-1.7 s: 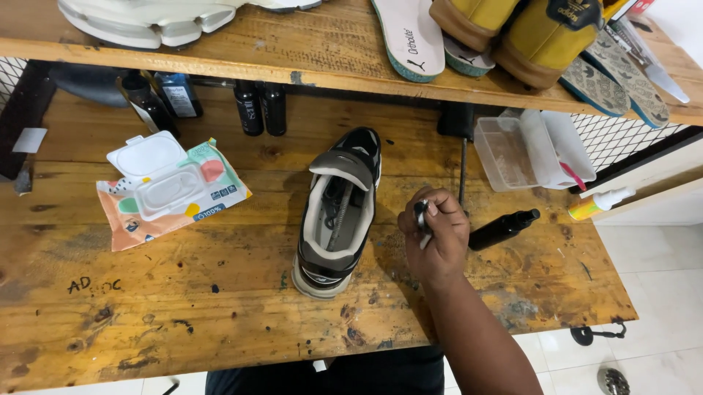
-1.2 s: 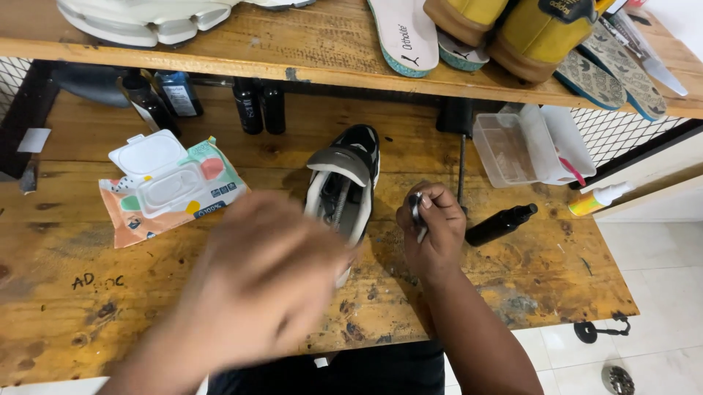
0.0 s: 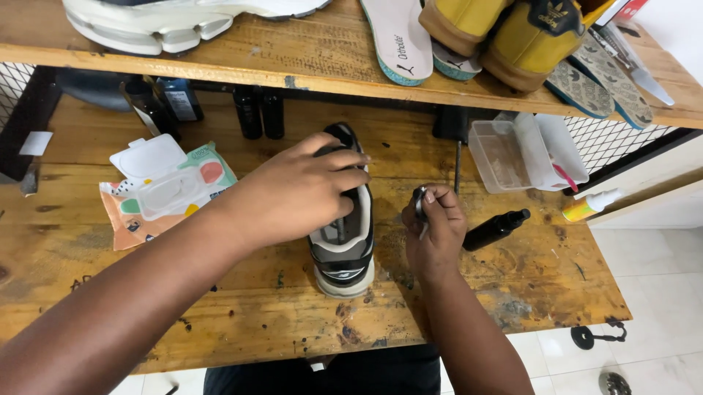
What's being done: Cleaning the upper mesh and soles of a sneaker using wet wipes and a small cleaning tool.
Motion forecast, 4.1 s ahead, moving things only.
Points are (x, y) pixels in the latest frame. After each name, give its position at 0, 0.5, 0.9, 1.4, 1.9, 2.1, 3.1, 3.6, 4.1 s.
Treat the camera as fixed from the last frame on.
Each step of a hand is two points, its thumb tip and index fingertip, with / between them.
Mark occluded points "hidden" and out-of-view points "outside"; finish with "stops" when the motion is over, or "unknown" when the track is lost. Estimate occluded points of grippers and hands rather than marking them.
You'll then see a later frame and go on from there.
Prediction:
black and grey sneaker: (343, 214) (343, 229) (320, 256) (294, 259) (296, 250) (295, 246) (296, 228) (321, 222) (323, 205)
stained white wet wipe: (421, 208) (427, 204) (424, 204) (417, 209) (416, 209) (418, 206) (444, 200) (449, 194) (440, 201)
left hand: (328, 215)/(332, 214) (333, 206)/(338, 211) (301, 233)/(324, 242) (277, 247)/(299, 263) (324, 254)/(308, 262) (326, 242)/(307, 249) (357, 237)/(348, 242) (360, 236)/(338, 241) (360, 219)/(343, 223)
right hand: (426, 195)/(423, 200) (433, 192)/(430, 202) (432, 192)/(428, 201) (424, 196)/(421, 201) (423, 196)/(419, 200) (426, 194)/(421, 199) (456, 185)/(451, 188) (459, 183)/(453, 185) (450, 181)/(440, 188)

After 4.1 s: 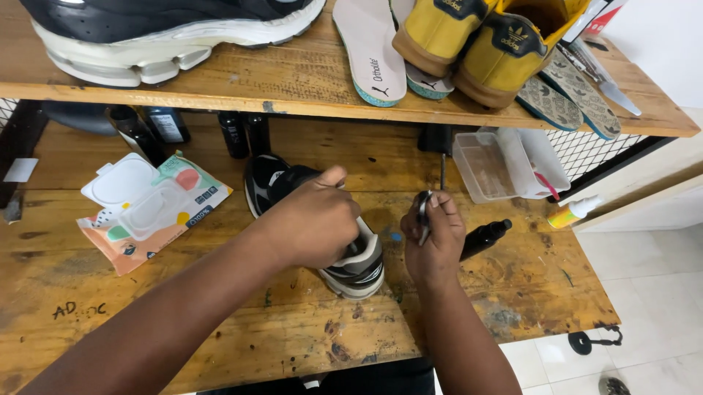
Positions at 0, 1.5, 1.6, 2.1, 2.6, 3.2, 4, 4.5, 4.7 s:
stained white wet wipe: (424, 215) (321, 291) (322, 288) (326, 283) (323, 293) (323, 292) (318, 292) (322, 300) (318, 291)
left hand: (346, 235)/(330, 240) (319, 304)/(311, 296) (319, 294)/(313, 295) (300, 295)/(299, 299) (316, 298)/(315, 295) (309, 291)/(307, 287) (284, 293)/(301, 273) (308, 293)/(303, 294) (303, 286)/(302, 292)
right hand: (432, 196)/(423, 203) (337, 294)/(346, 290) (335, 293)/(346, 289) (352, 276)/(357, 275) (333, 301)/(335, 292) (331, 307)/(341, 285) (348, 306)/(344, 305) (336, 309)/(342, 306) (334, 298)/(342, 292)

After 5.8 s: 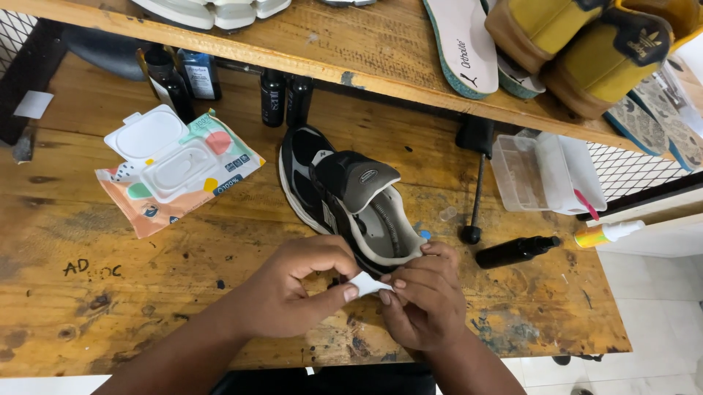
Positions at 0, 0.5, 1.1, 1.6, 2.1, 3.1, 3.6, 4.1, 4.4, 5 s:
stained white wet wipe: (367, 285) (366, 279) (366, 291) (372, 298) (377, 301) (381, 300) (379, 297) stops
left hand: (360, 289)/(357, 291) (360, 277)/(359, 280) (355, 309)/(348, 313) (357, 326)/(348, 331) (357, 325)/(349, 328) (355, 319)/(354, 316) (356, 316)/(344, 324) (366, 309)/(361, 304) (373, 313)/(369, 315) (367, 315)/(373, 305)
right hand: (387, 290)/(396, 289) (383, 285)/(393, 287) (384, 317)/(394, 320) (396, 319)/(388, 317) (396, 325)/(394, 321) (398, 324)/(399, 319) (400, 327)/(398, 318) (388, 321)/(388, 313) (386, 320)/(381, 311) (390, 323)/(387, 308)

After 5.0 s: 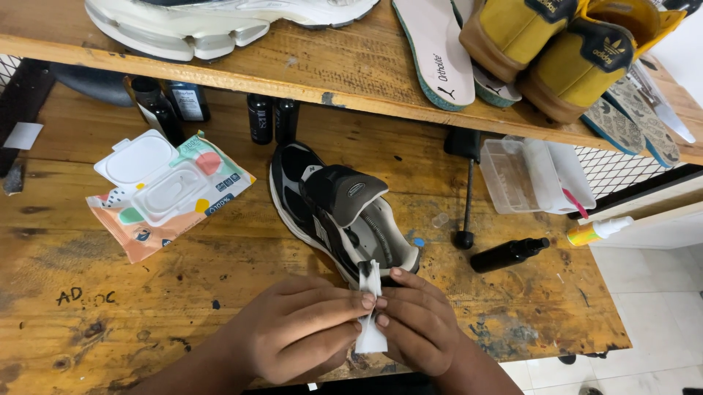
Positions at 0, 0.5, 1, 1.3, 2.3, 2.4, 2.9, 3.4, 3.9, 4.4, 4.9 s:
stained white wet wipe: (370, 306) (370, 306) (339, 295) (341, 290) (388, 319) (414, 339) (471, 363) (496, 373) (509, 378) (503, 376) (494, 377)
black spray bottle: (509, 255) (509, 255) (509, 255) (509, 255) (518, 259) (521, 262) (499, 363) outside outside outside outside
left hand: (358, 330)/(363, 319) (368, 329)/(368, 320) (337, 292)/(329, 282) (334, 285)/(324, 281) (379, 335)/(391, 326) (405, 356)/(416, 344) (465, 372)/(474, 360) (494, 389)/(496, 355) (505, 387)/(512, 379) (499, 380)/(503, 376) (493, 373)/(496, 373)
right hand: (383, 335)/(379, 320) (381, 335)/(378, 322) (384, 328)/(391, 314) (424, 317)/(433, 306) (507, 257)/(564, 239) (507, 262)/(558, 240) (476, 374)/(538, 357) outside/(527, 381) outside/(524, 381) outside/(520, 382) outside/(514, 382)

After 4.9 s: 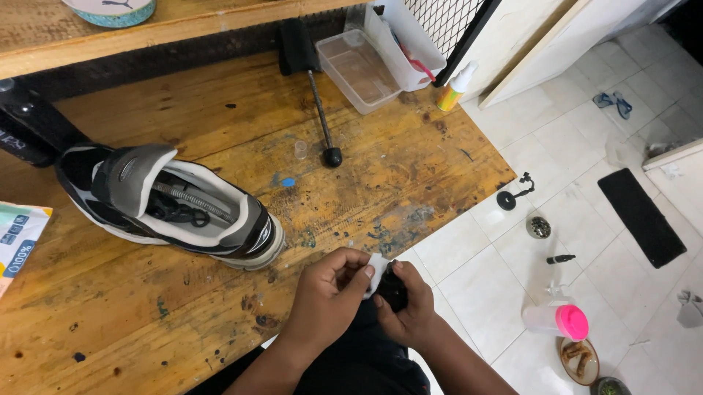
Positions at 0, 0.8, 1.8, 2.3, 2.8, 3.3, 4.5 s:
black spray bottle: (391, 286) (391, 287) (389, 286) (390, 286) (392, 288) (397, 289) (419, 173)
left hand: (371, 269)/(377, 267) (376, 275)/(383, 272) (376, 276)/(380, 270) (377, 278)/(382, 271) (380, 278)/(385, 274) (381, 277)/(387, 277) (365, 274)/(372, 276)
right hand: (380, 297)/(395, 266) (378, 295)/(391, 266) (377, 290)/(390, 263) (377, 289)/(391, 265) (381, 290)/(393, 268) (386, 289)/(399, 271) (404, 176)/(451, 141)

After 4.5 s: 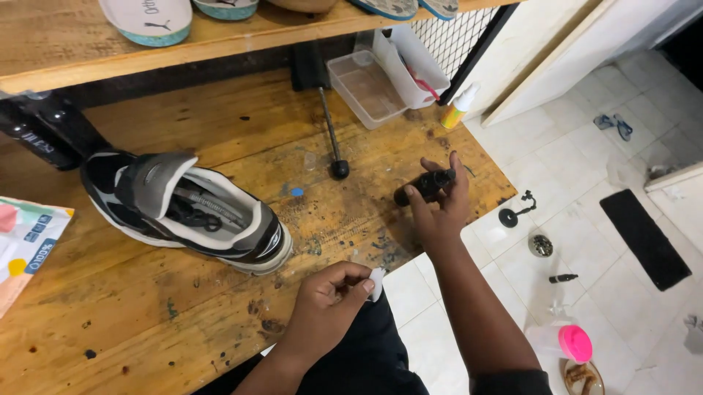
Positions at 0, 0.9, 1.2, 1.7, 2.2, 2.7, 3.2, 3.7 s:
stained white wet wipe: (376, 283) (367, 278) (366, 275) (369, 272) (368, 273) (360, 258) (355, 250) (353, 245)
black spray bottle: (424, 187) (413, 178) stops
left hand: (371, 281)/(378, 283) (361, 277)/(368, 280) (360, 275)/(368, 277) (363, 279)/(368, 272) (286, 315)/(295, 313) outside (120, 364)/(125, 383) (129, 353)/(128, 387)
right hand: (410, 189)/(454, 157) (402, 190)/(448, 151) (436, 205)/(463, 180) (367, 282)/(367, 272) (373, 273)/(374, 273) (367, 256)/(367, 255) (364, 249)/(366, 247) (358, 246)/(362, 242)

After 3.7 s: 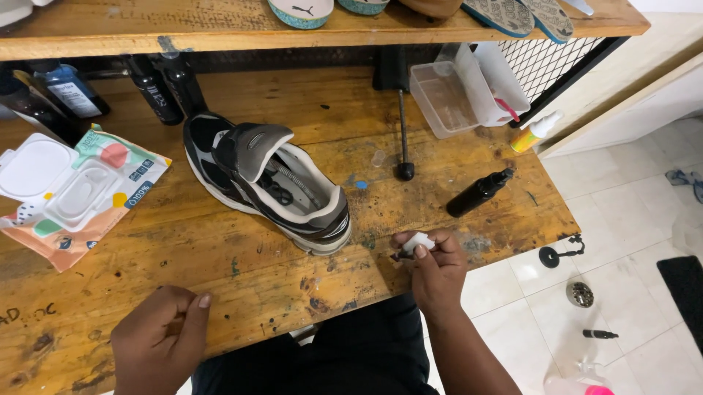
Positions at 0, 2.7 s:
stained white wet wipe: (414, 245) (396, 186)
left hand: (204, 296)/(199, 325) (273, 381)/(290, 356)
right hand: (420, 247)/(424, 244) (388, 191)/(398, 179)

